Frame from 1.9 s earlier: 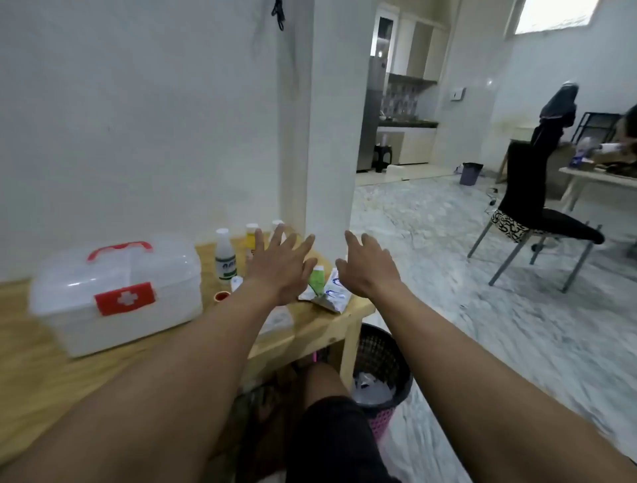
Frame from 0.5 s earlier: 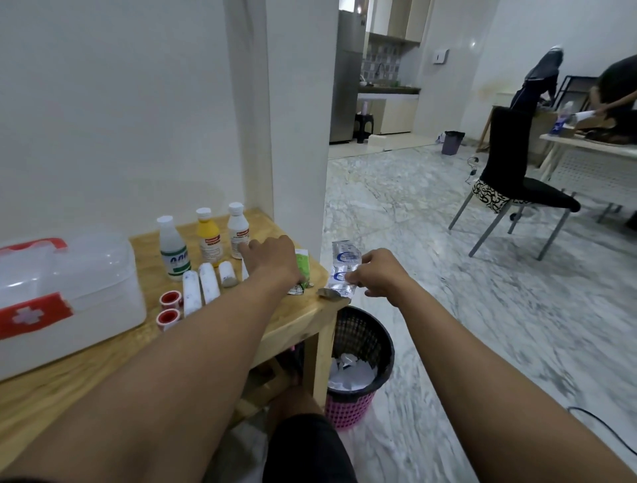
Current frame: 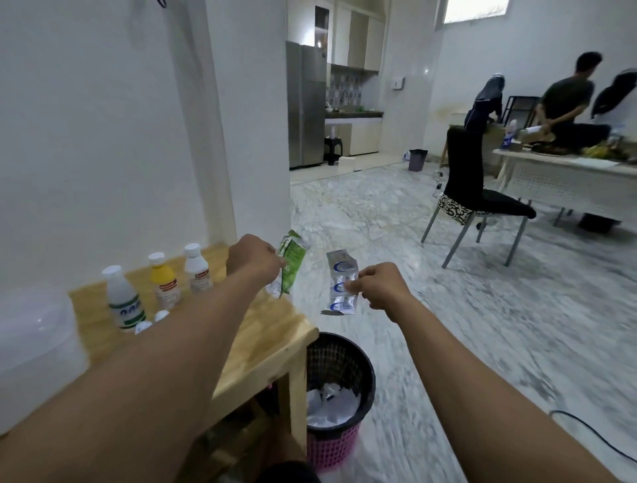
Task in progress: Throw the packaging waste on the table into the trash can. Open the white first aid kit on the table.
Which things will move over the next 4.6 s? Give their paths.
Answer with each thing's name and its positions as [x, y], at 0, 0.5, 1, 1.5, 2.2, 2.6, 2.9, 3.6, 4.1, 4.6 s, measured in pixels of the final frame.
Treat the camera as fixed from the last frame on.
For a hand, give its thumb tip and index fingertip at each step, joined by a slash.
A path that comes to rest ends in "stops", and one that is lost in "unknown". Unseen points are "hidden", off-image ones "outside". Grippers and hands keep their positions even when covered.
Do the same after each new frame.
green foil wrapper: [289, 264] [330, 270] [327, 319] [323, 338] [314, 379] hidden hidden hidden hidden hidden
silver and blue foil wrapper: [341, 282] [374, 278] [354, 331] [344, 358] [338, 386] hidden hidden hidden hidden hidden
white first aid kit with red latch: [32, 359] [32, 359] [32, 359] [32, 359] [32, 359] [32, 359] [32, 359] [32, 359] outside outside
left hand: [287, 261]/[277, 260] [320, 266]/[316, 267] [323, 306]/[322, 307] [318, 308]/[316, 312] [320, 261]/[309, 253] [232, 252]/[225, 230] [53, 294]/[52, 261] outside outside outside
right hand: [345, 289]/[355, 288] [373, 292]/[388, 294] [355, 345]/[370, 343] [351, 354]/[358, 356] [352, 272]/[361, 260] [287, 238]/[298, 216] [163, 256]/[183, 218] outside outside outside

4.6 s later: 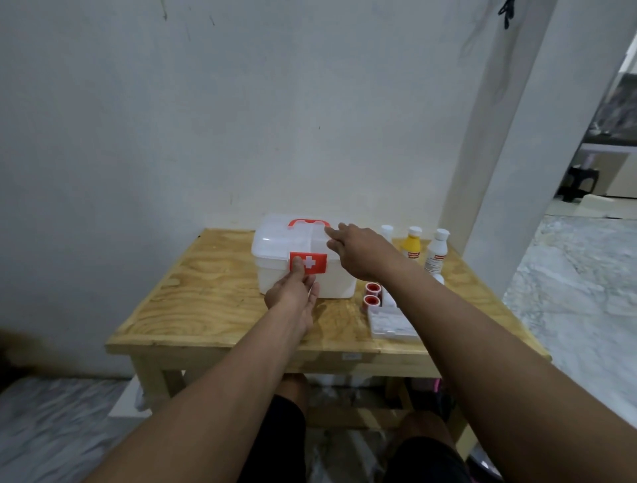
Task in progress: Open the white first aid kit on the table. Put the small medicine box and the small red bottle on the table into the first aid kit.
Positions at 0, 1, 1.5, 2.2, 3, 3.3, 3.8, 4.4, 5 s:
white first aid kit with red latch: [305, 259] [305, 260] [305, 263] [298, 272] [295, 286] [292, 284] [295, 283] [304, 279] [304, 279]
left hand: [302, 259]/[303, 271] [262, 231]/[258, 219] [253, 233]/[257, 205] [256, 176]/[255, 183] [275, 233]/[254, 218] [272, 224]/[258, 214] [275, 238]/[261, 229] [316, 266]/[298, 242] [315, 265]/[297, 242]
right hand: [335, 240]/[328, 224] [319, 243]/[327, 224] [321, 206]/[324, 210] [341, 221]/[362, 191] [331, 242]/[337, 245] [328, 239]/[340, 232] [331, 245]/[340, 239] [374, 289]/[372, 277] [412, 342]/[391, 316]

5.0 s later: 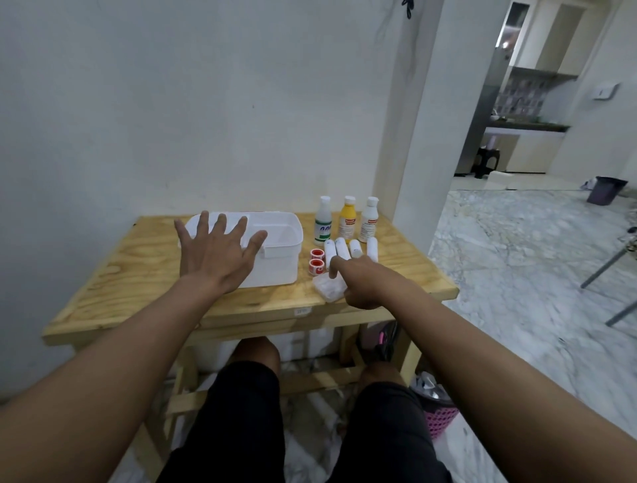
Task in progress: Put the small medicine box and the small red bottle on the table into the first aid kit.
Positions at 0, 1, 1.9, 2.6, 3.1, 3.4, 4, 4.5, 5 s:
clear flat medicine pack: [333, 286] [322, 214] [282, 239] hidden hidden hidden hidden hidden hidden
left hand: [261, 231]/[242, 215] [243, 215]/[231, 195] [230, 227]/[220, 205] [227, 231]/[221, 204] [227, 231]/[221, 204] [227, 230]/[220, 205] [262, 216]/[249, 206] [334, 269]/[328, 249] [346, 281]/[332, 258]
right hand: [352, 290]/[334, 272] [307, 220]/[317, 189] [254, 225]/[280, 219] [263, 252]/[272, 245] [251, 255]/[257, 251] [254, 253]/[258, 252] [290, 202]/[291, 197] [352, 218]/[341, 205] [324, 240]/[314, 234]

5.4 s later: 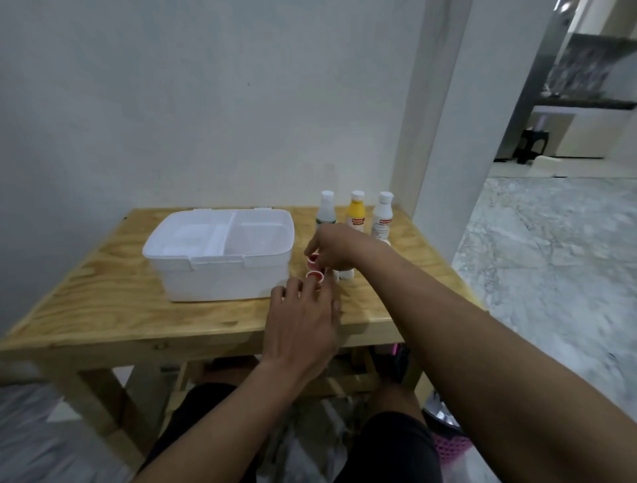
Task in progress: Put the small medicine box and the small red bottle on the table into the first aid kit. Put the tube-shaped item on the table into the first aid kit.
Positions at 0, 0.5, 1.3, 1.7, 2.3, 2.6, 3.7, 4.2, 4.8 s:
small red and white tape roll: [315, 278] [314, 287] [313, 265] [189, 221] [170, 242] [168, 244] [162, 251] stops
small red and white tape roll: [314, 262] [322, 249] [332, 217] [247, 206] [193, 232] [185, 234] [187, 245] stops
left hand: [334, 300]/[326, 275] [315, 318]/[314, 302] [327, 267]/[315, 240] [196, 223]/[167, 179] [171, 241]/[168, 225] [162, 244]/[164, 219] [174, 272]/[152, 226] [325, 248]/[316, 207] [371, 253]/[365, 245]
right hand: [317, 258]/[305, 250] [319, 250]/[324, 251] [323, 219]/[329, 211] [242, 207]/[248, 203] [183, 229]/[195, 225] [176, 235]/[188, 232] [218, 218]/[219, 210] [357, 224]/[353, 213] [377, 252]/[386, 244]

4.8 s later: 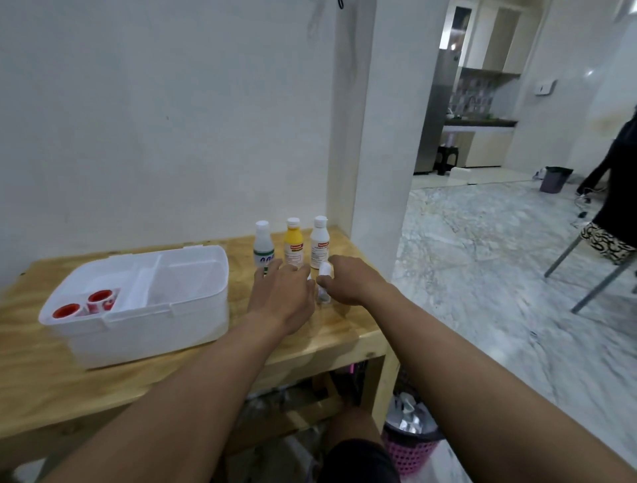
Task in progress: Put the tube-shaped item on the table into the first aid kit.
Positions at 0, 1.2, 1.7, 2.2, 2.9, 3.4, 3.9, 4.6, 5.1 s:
short white gauze roll: hidden [306, 244] [211, 254] [93, 267] hidden hidden [108, 279] stops
white gauze roll: [324, 281] [334, 254] [230, 210] [137, 264] [138, 285] stops
long white gauze roll: [267, 300] [267, 300] [267, 300] [267, 300] [267, 300] [267, 300] [269, 297] [272, 293] [285, 288]
long white gauze roll: [279, 299] [279, 299] [279, 299] [279, 299] [279, 299] [279, 299] [284, 298] [290, 297] [323, 298]
left hand: [311, 279]/[306, 271] [295, 243]/[291, 244] [161, 218]/[159, 229] [91, 256]/[80, 260] [109, 271]/[87, 270] [176, 218]/[170, 230] [279, 261]/[278, 247] [286, 308]/[277, 299] [278, 305]/[278, 295]
right hand: [318, 277]/[327, 267] [333, 260]/[349, 257] [233, 231]/[247, 232] [133, 266]/[154, 260] [128, 279]/[152, 269] [238, 242]/[243, 248] [300, 256]/[309, 251] [296, 282]/[285, 282] [316, 286]/[318, 285]

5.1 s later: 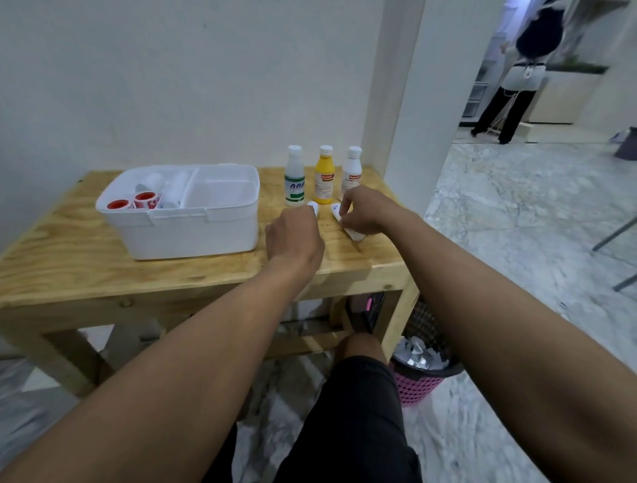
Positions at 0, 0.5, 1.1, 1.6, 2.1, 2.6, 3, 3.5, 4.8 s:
long white gauze roll: [312, 210] [321, 183] [233, 105] [172, 112] [192, 144] [200, 186] [205, 198] stops
long white gauze roll: [347, 222] [358, 190] [265, 125] [195, 131] [204, 153] [216, 184] [217, 188] stops
left hand: [304, 227]/[305, 218] [315, 195]/[301, 198] [238, 139]/[241, 129] [185, 135]/[187, 131] [191, 138]/[194, 114] [200, 175]/[214, 165] [207, 192]/[221, 183] [208, 195]/[222, 188] [211, 191]/[223, 190]
right hand: [342, 215]/[344, 214] [349, 179]/[361, 165] [286, 143]/[282, 138] [221, 136]/[222, 134] [227, 159]/[220, 133] [235, 184]/[224, 177] [234, 190]/[228, 188] [230, 192]/[229, 191] [229, 188]/[231, 194]

